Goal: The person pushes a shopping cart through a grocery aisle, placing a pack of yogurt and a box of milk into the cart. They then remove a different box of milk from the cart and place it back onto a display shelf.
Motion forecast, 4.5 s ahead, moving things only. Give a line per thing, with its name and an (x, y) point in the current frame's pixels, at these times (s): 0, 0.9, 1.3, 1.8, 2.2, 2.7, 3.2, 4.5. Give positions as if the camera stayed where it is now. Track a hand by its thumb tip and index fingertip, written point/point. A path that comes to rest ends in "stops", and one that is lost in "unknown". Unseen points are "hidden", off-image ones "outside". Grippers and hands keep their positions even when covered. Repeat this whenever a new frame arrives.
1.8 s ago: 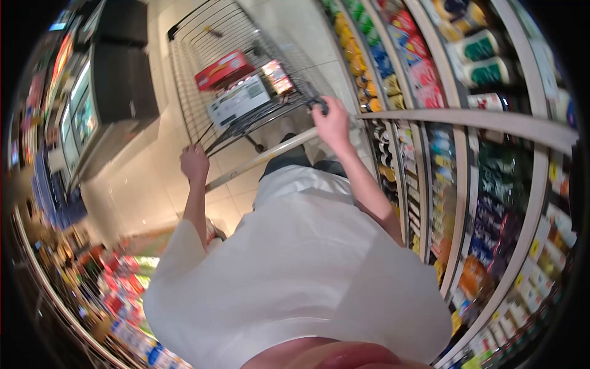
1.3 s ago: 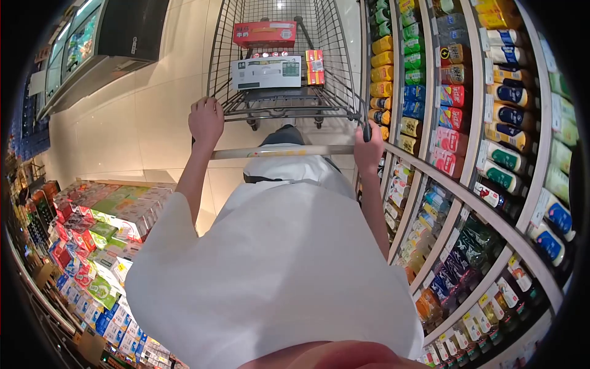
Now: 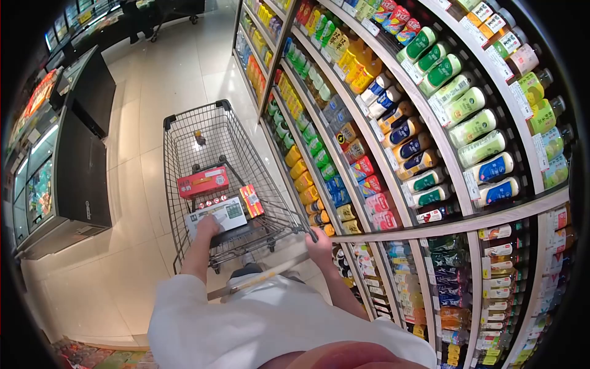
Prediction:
metal wire shopping cart: (221, 184) (222, 205) (219, 208) (222, 204) (225, 203) (221, 189) (224, 183) (235, 229)
left hand: (216, 225)/(211, 219) (219, 221)/(213, 222) (219, 224)/(217, 221) (206, 201)/(203, 201) (208, 203)/(204, 202) (207, 198)/(205, 198) (215, 201)/(209, 196) (203, 278)/(199, 263)
right hand: (308, 233)/(310, 228) (310, 227)/(311, 225) (311, 228)/(311, 227) (313, 227)/(313, 225) (314, 226)/(315, 225) (314, 224)/(315, 223) (316, 225)/(318, 220) (303, 245)/(305, 243)

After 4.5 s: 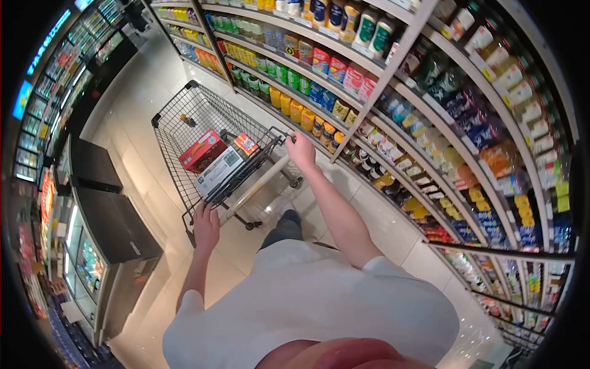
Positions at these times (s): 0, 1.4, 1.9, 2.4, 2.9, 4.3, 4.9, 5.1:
metal wire shopping cart: (219, 152) (197, 200) (215, 233) (245, 262) (286, 294) (403, 328) (435, 325) (440, 325)
left hand: (216, 211)/(209, 201) (188, 249)/(188, 247) (183, 268)/(185, 265) (195, 285)/(197, 280) (214, 299)/(215, 295) (353, 320)/(352, 317) (408, 328)/(411, 325) (426, 327)/(428, 324)
right hand: (288, 138)/(292, 137) (287, 237)/(293, 234) (288, 280)/(295, 272) (282, 319)/(293, 312) (291, 347)/(296, 346) outside/(357, 368) outside outside

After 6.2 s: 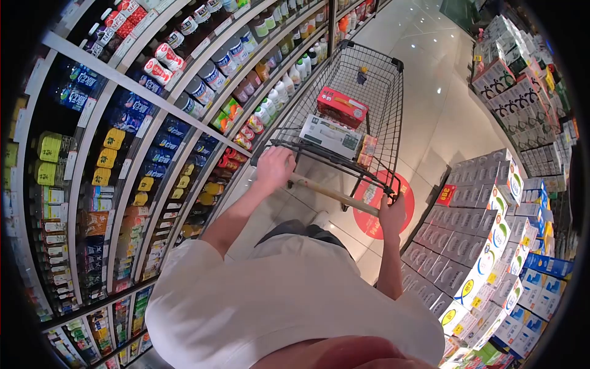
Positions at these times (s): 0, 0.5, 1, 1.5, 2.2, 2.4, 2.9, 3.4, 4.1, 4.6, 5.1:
metal wire shopping cart: (343, 120) (349, 81) (360, 52) (384, 32) (402, 15) (405, 13) (406, 3) outside outside stops
left hand: (291, 157)/(290, 156) (314, 100)/(310, 100) (331, 59)/(328, 59) (352, 37)/(351, 37) (372, 19)/(370, 20) (375, 15)/(374, 15) (389, 7)/(388, 6) outside outside outside outside
right hand: (386, 195)/(396, 194) (400, 149)/(410, 150) (411, 115)/(421, 118) (422, 89)/(430, 93) (433, 58)/(438, 61) (433, 54)/(439, 57) (442, 44)/(445, 47) (448, 35)/(451, 38) (453, 24)/(456, 28) (454, 20)/(458, 24) (461, 14)/(466, 20)

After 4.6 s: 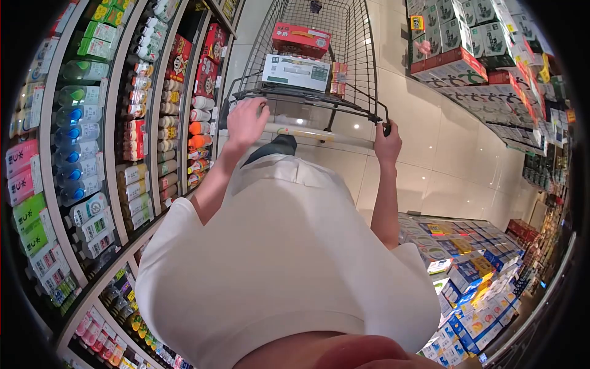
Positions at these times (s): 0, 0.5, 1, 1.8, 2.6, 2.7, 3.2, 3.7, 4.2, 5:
metal wire shopping cart: (309, 65) (321, 31) outside outside outside outside outside outside outside outside
left hand: (264, 107)/(263, 100) (258, 41)/(251, 27) (288, 22)/(283, 12) outside outside outside outside outside outside outside
right hand: (379, 124)/(388, 120) (404, 77)/(418, 79) (398, 38)/(405, 48) (399, 4)/(408, 8) outside outside outside outside outside outside

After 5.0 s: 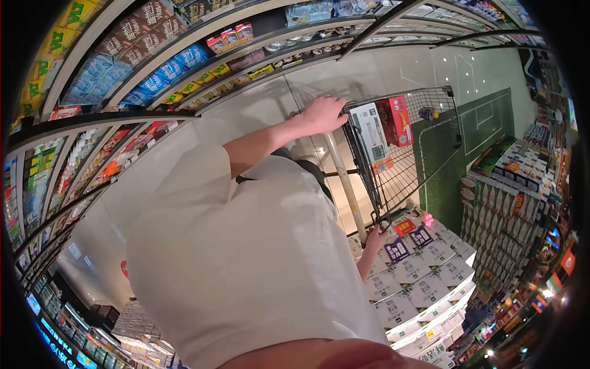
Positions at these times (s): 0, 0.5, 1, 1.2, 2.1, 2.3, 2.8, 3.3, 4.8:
metal wire shopping cart: (392, 143) (402, 136) (416, 133) (420, 136) (433, 134) (436, 133) (437, 137) (430, 135) (424, 135)
red and orange milk carton multipack: (382, 165) (382, 165) (382, 165) (382, 165) (395, 160) (395, 160) (412, 159) (456, 141) (411, 137)
left hand: (345, 116)/(343, 103) (361, 106)/(358, 94) (371, 110)/(371, 96) (374, 111)/(374, 97) (379, 111)/(375, 103) (379, 111)/(375, 103) (381, 110)/(376, 102) (419, 116)/(415, 103) (364, 123)/(361, 104)
right hand: (379, 224)/(379, 226) (387, 218)/(388, 220) (395, 217)/(397, 217) (398, 214)/(400, 216) (400, 149)/(403, 155) (399, 150)/(402, 157) (416, 156)/(424, 159) (473, 155)/(475, 151) (433, 150)/(420, 138)

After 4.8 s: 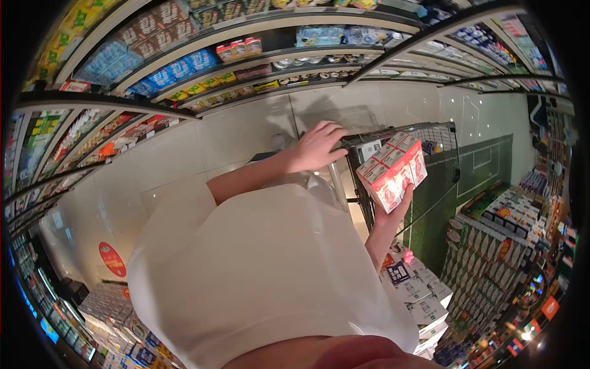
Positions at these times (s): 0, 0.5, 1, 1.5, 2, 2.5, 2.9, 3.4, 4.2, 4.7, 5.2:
metal wire shopping cart: (401, 171) (407, 181) (409, 181) (408, 176) (400, 178) (400, 176) (402, 174) (389, 173) (366, 185) (364, 186) (363, 191)
red and orange milk carton multipack: (393, 171) (406, 207) (378, 177) (375, 178) (376, 179) (377, 179) (374, 179) (370, 176) (346, 196) (342, 199) (345, 192)
left hand: (345, 151)/(346, 132) (336, 155)/(330, 150) (341, 156)/(337, 151) (338, 154)/(333, 149) (334, 154)/(329, 150) (337, 157)/(332, 152) (334, 155)/(328, 151) (326, 184)/(321, 165) (288, 246)/(286, 221) (281, 251)/(278, 226) (280, 248)/(277, 225)
right hand: (410, 186)/(400, 173) (408, 211)/(412, 212) (376, 193)/(391, 187) (374, 195)/(387, 187) (373, 195)/(388, 186) (373, 195)/(387, 185) (369, 194)/(385, 183) (365, 189)/(377, 185) (345, 208)/(358, 202) (343, 213)/(355, 208) (340, 203)/(348, 197)

